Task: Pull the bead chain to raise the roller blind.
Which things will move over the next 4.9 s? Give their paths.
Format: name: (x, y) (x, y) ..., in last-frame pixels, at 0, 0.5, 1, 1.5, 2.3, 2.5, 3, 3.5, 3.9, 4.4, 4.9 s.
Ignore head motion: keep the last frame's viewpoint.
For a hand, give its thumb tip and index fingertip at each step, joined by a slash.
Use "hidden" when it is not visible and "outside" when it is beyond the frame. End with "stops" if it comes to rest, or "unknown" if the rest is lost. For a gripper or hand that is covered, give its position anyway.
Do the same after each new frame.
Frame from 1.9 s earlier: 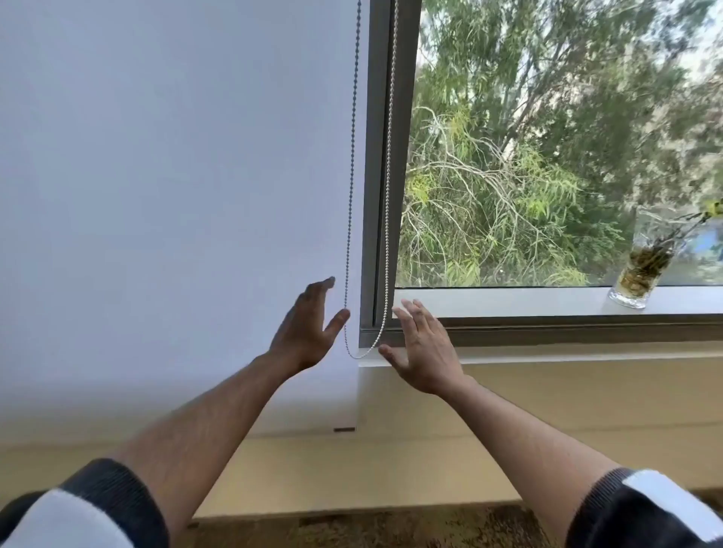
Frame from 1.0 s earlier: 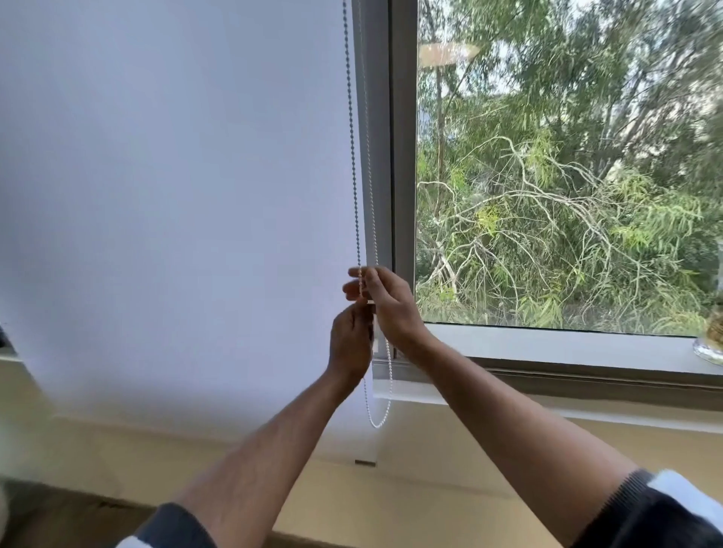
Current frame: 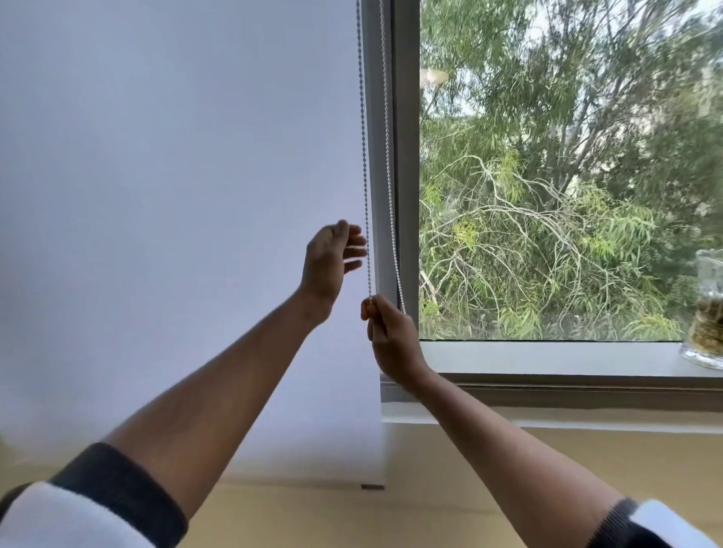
white bead chain: (367, 226) (348, 194) (358, 212) (357, 213) (359, 174) (357, 202) (366, 212) (360, 204) (355, 212) (350, 189) (366, 213)
white roller blind: (186, 237) (177, 223) (177, 218) (183, 210) (184, 196) (180, 190) (168, 180) (159, 176) (167, 168) (166, 154) (157, 138)
left hand: (341, 225)/(360, 236) (348, 208)/(351, 248) (360, 260)/(358, 295) (369, 332)/(371, 359) (355, 178)/(364, 216) (353, 230)/(361, 267) (364, 290)/(380, 322) (367, 312)/(371, 341) (325, 248)/(352, 263) (342, 197)/(347, 238) (364, 286)/(374, 318)
right hand: (378, 317)/(367, 319) (379, 351)/(374, 358) (388, 354)/(370, 353) (360, 252)/(344, 257) (371, 351)/(362, 354) (379, 372)/(376, 374) (380, 297)/(365, 302) (361, 239)/(347, 245) (361, 303)/(352, 309) (357, 336)/(352, 349) (380, 245)/(357, 249)

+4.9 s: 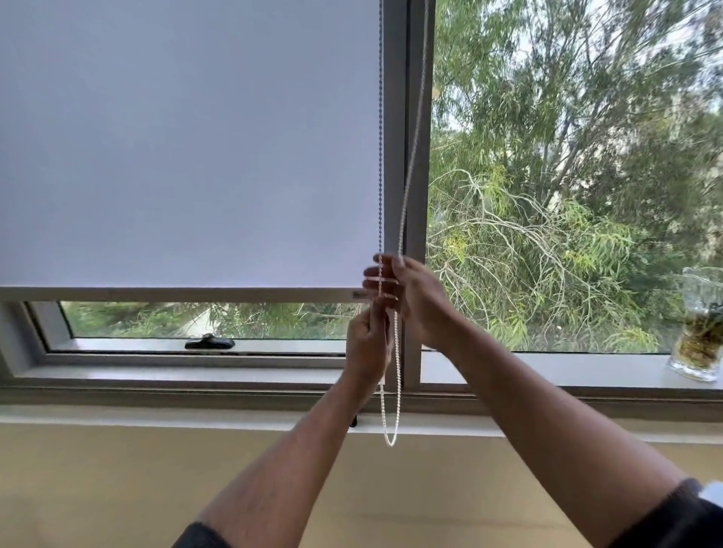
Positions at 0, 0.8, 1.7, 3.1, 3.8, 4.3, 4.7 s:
white bead chain: (381, 226) (373, 214) (379, 209) (376, 125) (374, 140) (356, 116) (377, 116)
white roller blind: (190, 149) (192, 129) (175, 50) outside outside outside outside
left hand: (380, 299)/(391, 330) (352, 227)/(391, 248) (382, 264)/(387, 302) (374, 128)/(377, 170) (380, 186)/(377, 218) outside/(370, 15) outside
right hand: (396, 259)/(373, 261) (373, 259)/(364, 264) (389, 318)/(376, 323) (401, 287)/(385, 295) (374, 70)/(358, 63) (360, 156)/(350, 167) (388, 190)/(379, 201)

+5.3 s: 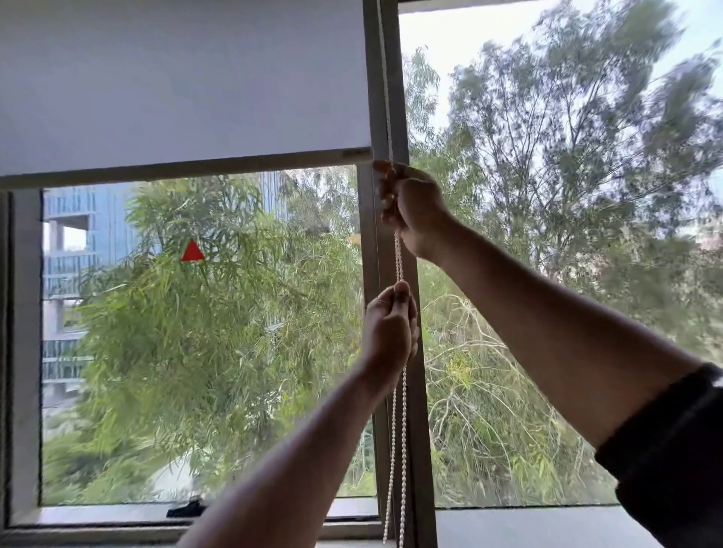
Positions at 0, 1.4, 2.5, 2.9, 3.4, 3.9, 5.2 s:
white bead chain: (399, 266) (382, 297) (361, 206) (374, 221) (371, 201) (362, 151) (388, 177)
white roller blind: (184, 86) (157, 13) outside outside outside outside outside
left hand: (403, 285)/(410, 312) (379, 185)/(388, 216) (331, 148)/(374, 182) (366, 129)/(381, 161) (373, 217)/(380, 241) (376, 242)/(376, 252) (392, 190)/(395, 215)
right hand: (393, 186)/(373, 171) (396, 282)/(381, 283) (365, 231)/(356, 238) (378, 245)/(374, 257) (390, 145)/(363, 151) (362, 179)/(346, 184) (384, 120)/(360, 103)

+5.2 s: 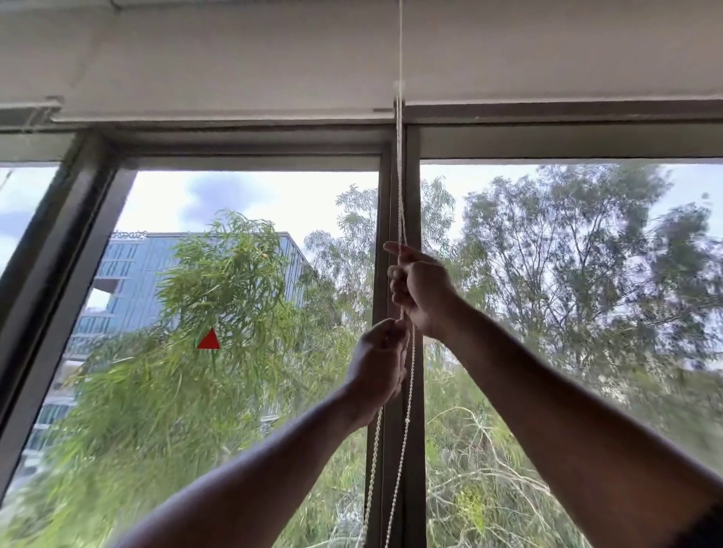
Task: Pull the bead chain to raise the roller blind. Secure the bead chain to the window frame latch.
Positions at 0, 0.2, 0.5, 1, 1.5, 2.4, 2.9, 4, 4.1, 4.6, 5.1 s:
white bead chain: (402, 311) (385, 316) (379, 277) (401, 326) (389, 469) outside outside outside outside outside outside
white roller blind: (228, 66) (229, 60) (236, 52) (236, 52) hidden hidden hidden hidden hidden hidden hidden
left hand: (405, 323)/(406, 348) (395, 337)/(395, 362) (381, 350)/(390, 377) (383, 389)/(393, 425) outside outside outside outside outside outside outside
right hand: (403, 263)/(385, 248) (382, 269)/(363, 264) (378, 303)/(361, 303) (389, 356)/(378, 345) (382, 532)/(372, 509) outside outside outside outside outside outside

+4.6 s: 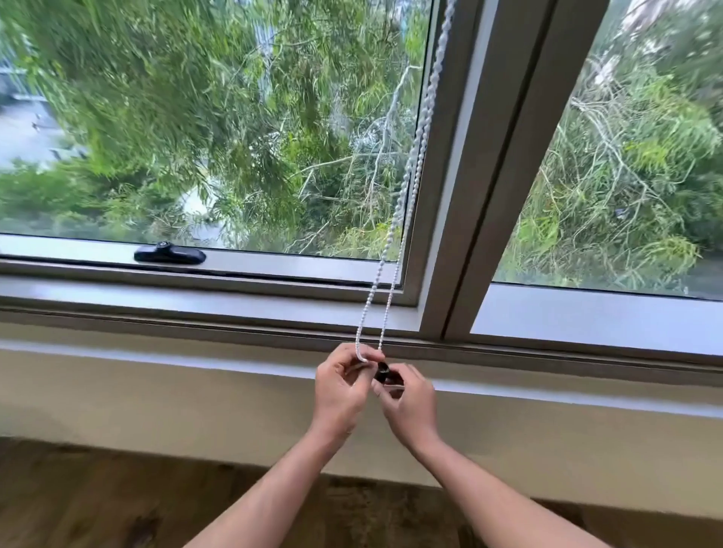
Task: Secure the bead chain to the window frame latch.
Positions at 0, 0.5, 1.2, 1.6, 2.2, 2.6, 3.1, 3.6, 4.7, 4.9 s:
white bead chain: (403, 209) (414, 246) (450, 228) (377, 225) (364, 220) (430, 214) (425, 205) (342, 210) (371, 220) (426, 217)
black cylindrical chain weight: (387, 376) (390, 404) (392, 403) (413, 390) (417, 381) (414, 383) (376, 390) (331, 378) (373, 391) (391, 394)
small silver chain clip: (346, 364) (346, 364) (346, 364) (346, 364) (346, 364) (346, 364) hidden hidden (389, 362) (402, 360)
left hand: (374, 363)/(381, 358) (388, 393)/(381, 380) (390, 397)/(378, 389) (420, 395)/(409, 379) (422, 386)/(413, 366) (414, 384)/(404, 371) (381, 378)/(366, 369) (331, 369)/(323, 360) (372, 376)/(371, 368) (390, 378)/(389, 370)
right hand: (371, 383)/(379, 377) (374, 406)/(393, 401) (377, 400)/(393, 397) (399, 394)/(415, 389) (405, 387)/(420, 381) (403, 388)/(413, 379) (402, 379)/(395, 376) (350, 373)/(336, 361) (400, 369)/(397, 355) (415, 364)/(409, 350)

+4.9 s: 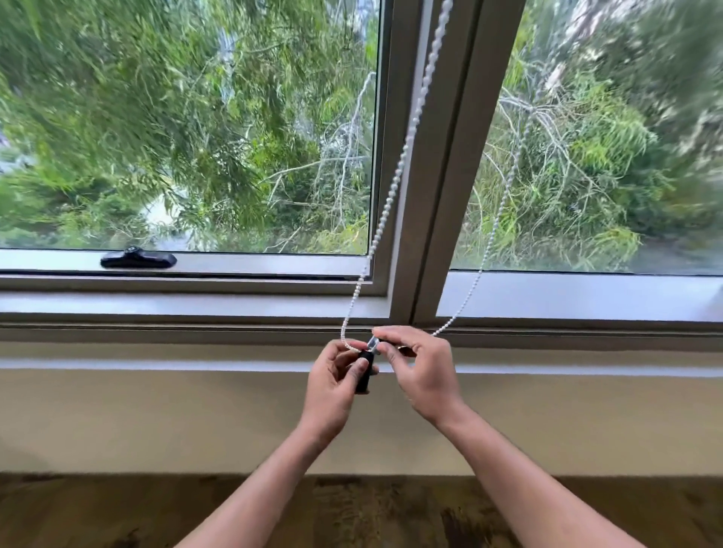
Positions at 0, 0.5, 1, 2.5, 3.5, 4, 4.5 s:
white bead chain: (386, 209) (442, 214) (374, 212) (366, 203) (412, 200) (400, 205) (423, 203)
black cylindrical chain weight: (364, 373) (382, 373) (391, 370) (399, 355) (396, 358) (404, 359) (403, 363)
small silver chain clip: (373, 342) (388, 347) (395, 349) (399, 332) (397, 336) (402, 344) (403, 351)
left hand: (362, 360)/(361, 352) (382, 363)/(376, 347) (394, 366)/(389, 347) (402, 344)/(412, 350) (403, 353)/(404, 348) (410, 364)/(403, 358) (413, 369)/(405, 361)
right hand: (384, 344)/(378, 331) (401, 347)/(394, 334) (407, 351)/(398, 337) (396, 367)/(403, 319) (401, 373)/(397, 326) (405, 339)/(400, 327) (406, 345)/(401, 339)

